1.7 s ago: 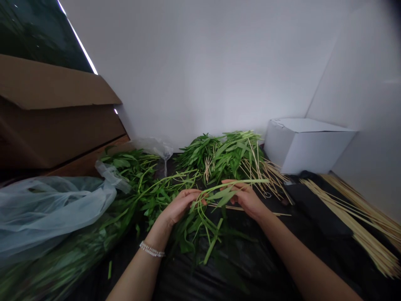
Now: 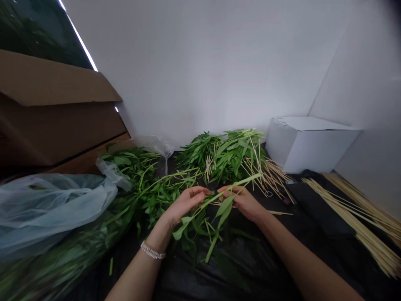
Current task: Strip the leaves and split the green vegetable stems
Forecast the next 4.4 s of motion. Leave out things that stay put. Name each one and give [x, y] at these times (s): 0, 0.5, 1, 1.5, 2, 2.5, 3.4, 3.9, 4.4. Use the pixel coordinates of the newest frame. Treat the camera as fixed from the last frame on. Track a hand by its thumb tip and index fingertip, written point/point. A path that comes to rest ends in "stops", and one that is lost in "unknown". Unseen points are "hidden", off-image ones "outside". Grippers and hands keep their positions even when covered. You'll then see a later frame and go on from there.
leafy green vegetable stem: [219, 195] [215, 195] [216, 191] [215, 190] [217, 190] [216, 200] [212, 192] [226, 186] [227, 185]
bunch of green leaves and stem pieces: hidden hidden hidden hidden [187, 216] [187, 228] [191, 219] [187, 218] [182, 216]
left hand: [206, 193]/[210, 194] [209, 198]/[211, 199] [203, 199]/[208, 199] [201, 196]/[205, 197] [190, 181]/[190, 183] [211, 199]/[212, 203] [201, 194]/[201, 198] [185, 186]/[180, 191] [184, 182]/[184, 179]
right hand: [223, 193]/[219, 193] [227, 189]/[222, 183] [237, 182]/[231, 176] [232, 181]/[227, 182] [243, 174]/[238, 177] [227, 187]/[222, 188] [222, 193]/[216, 190] [241, 174]/[239, 182] [238, 176]/[234, 181]

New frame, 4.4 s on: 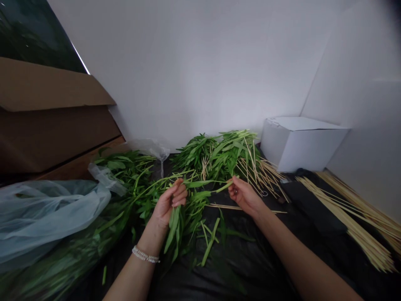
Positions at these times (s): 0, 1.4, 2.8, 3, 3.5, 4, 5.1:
leafy green vegetable stem: [222, 186] [208, 200] hidden hidden hidden hidden hidden
leafy green vegetable stem: hidden hidden [170, 177] [170, 177] [155, 173] [207, 194] [210, 189]
bunch of green leaves and stem pieces: [177, 220] [186, 230] [158, 215] [140, 208] [133, 204] [188, 219] [177, 222]
left hand: [179, 185]/[179, 182] [203, 202]/[206, 204] [166, 181]/[166, 179] [160, 175]/[160, 176] [147, 177]/[144, 177] [203, 202]/[208, 195] [191, 200]/[194, 194]
right hand: [232, 177]/[229, 182] [214, 199]/[213, 197] [215, 196]/[212, 199] [214, 198]/[211, 201] [212, 201]/[210, 203] [223, 185]/[221, 189] [224, 185]/[222, 186]

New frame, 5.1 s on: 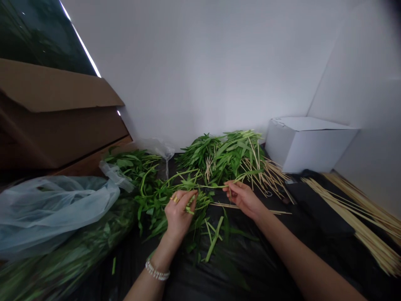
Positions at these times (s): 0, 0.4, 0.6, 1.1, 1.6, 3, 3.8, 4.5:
leafy green vegetable stem: [214, 187] [212, 191] [211, 193] [215, 192] [225, 185] [218, 196] [223, 182] hidden
bunch of green leaves and stem pieces: [182, 217] [184, 218] [185, 218] [185, 216] [171, 208] [192, 217] [148, 225] [189, 228]
left hand: [196, 197]/[198, 192] [197, 197]/[200, 191] [198, 198]/[201, 192] [197, 198]/[200, 197] [173, 184]/[175, 183] [208, 200]/[211, 201] [148, 183]/[147, 182] [189, 185]/[188, 183]
right hand: [229, 184]/[226, 184] [223, 190]/[218, 188] [221, 192]/[216, 190] [225, 187]/[222, 186] [231, 182]/[229, 181] [217, 199]/[215, 196] [229, 190]/[224, 182] [230, 192]/[227, 188]

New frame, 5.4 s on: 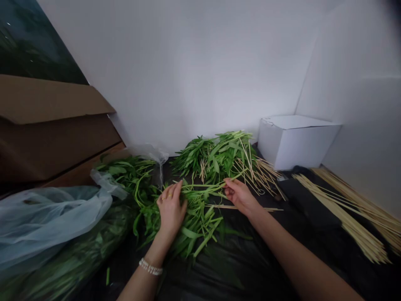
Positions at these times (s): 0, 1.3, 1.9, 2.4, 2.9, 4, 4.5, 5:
leafy green vegetable stem: [204, 191] [209, 190] [206, 194] [205, 196] [213, 192] [205, 202] [218, 192] hidden
left hand: [183, 199]/[184, 181] [166, 189]/[170, 189] [198, 202]/[200, 195] [194, 202]/[198, 198] [160, 190]/[165, 189] [194, 204]/[197, 209] [153, 189]/[154, 183] [169, 193]/[170, 188]
right hand: [225, 180]/[226, 181] [222, 184]/[221, 185] [215, 191]/[213, 190] [213, 194]/[211, 193] [217, 189]/[214, 190] [206, 203]/[202, 202] [220, 191]/[219, 193] [212, 199]/[210, 200]

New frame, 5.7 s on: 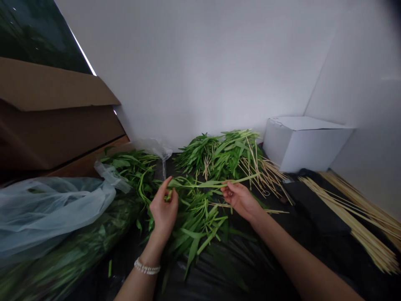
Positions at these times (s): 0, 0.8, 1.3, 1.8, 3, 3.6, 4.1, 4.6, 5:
leafy green vegetable stem: [212, 185] [213, 192] [215, 194] [213, 193] [214, 190] [216, 193] [221, 186] [227, 187] [225, 194]
left hand: [174, 190]/[171, 179] [183, 195]/[188, 188] [189, 202]/[195, 194] [189, 198]/[192, 198] [197, 199]/[195, 193] [197, 202]/[199, 197] [175, 192]/[179, 193] [174, 190]/[174, 185] [199, 201]/[203, 196]
right hand: [226, 183]/[224, 184] [226, 189]/[224, 189] [224, 191]/[222, 191] [224, 190]/[222, 190] [224, 186]/[221, 187] [222, 189]/[217, 190] [227, 182]/[224, 185] [224, 184]/[220, 188] [214, 193]/[212, 194]

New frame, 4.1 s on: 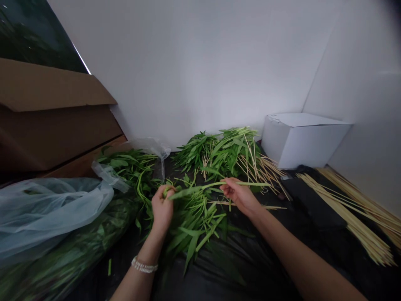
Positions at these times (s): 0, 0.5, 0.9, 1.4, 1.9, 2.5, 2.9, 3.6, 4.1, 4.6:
leafy green vegetable stem: [219, 184] [225, 185] [223, 191] [218, 192] [232, 181] [221, 190] hidden hidden hidden hidden
leafy green vegetable stem: hidden hidden hidden hidden [188, 187] [186, 189] [185, 175] [220, 180] [218, 181] [213, 190]
left hand: [174, 191]/[178, 192] [173, 188]/[172, 184] [198, 199]/[201, 194] [195, 201]/[197, 201] [148, 187]/[153, 184] [185, 194]/[183, 194] [181, 189]/[181, 184] [186, 198]/[189, 188] [185, 194]/[188, 187] [193, 198]/[196, 192]
right hand: [225, 180]/[222, 183] [222, 181]/[218, 186] [212, 191]/[210, 192] [212, 191]/[208, 191] [230, 175]/[225, 183] [224, 192]/[230, 193] [218, 191]/[218, 194] [231, 175]/[229, 178] [230, 176]/[228, 177] [220, 184]/[218, 185]

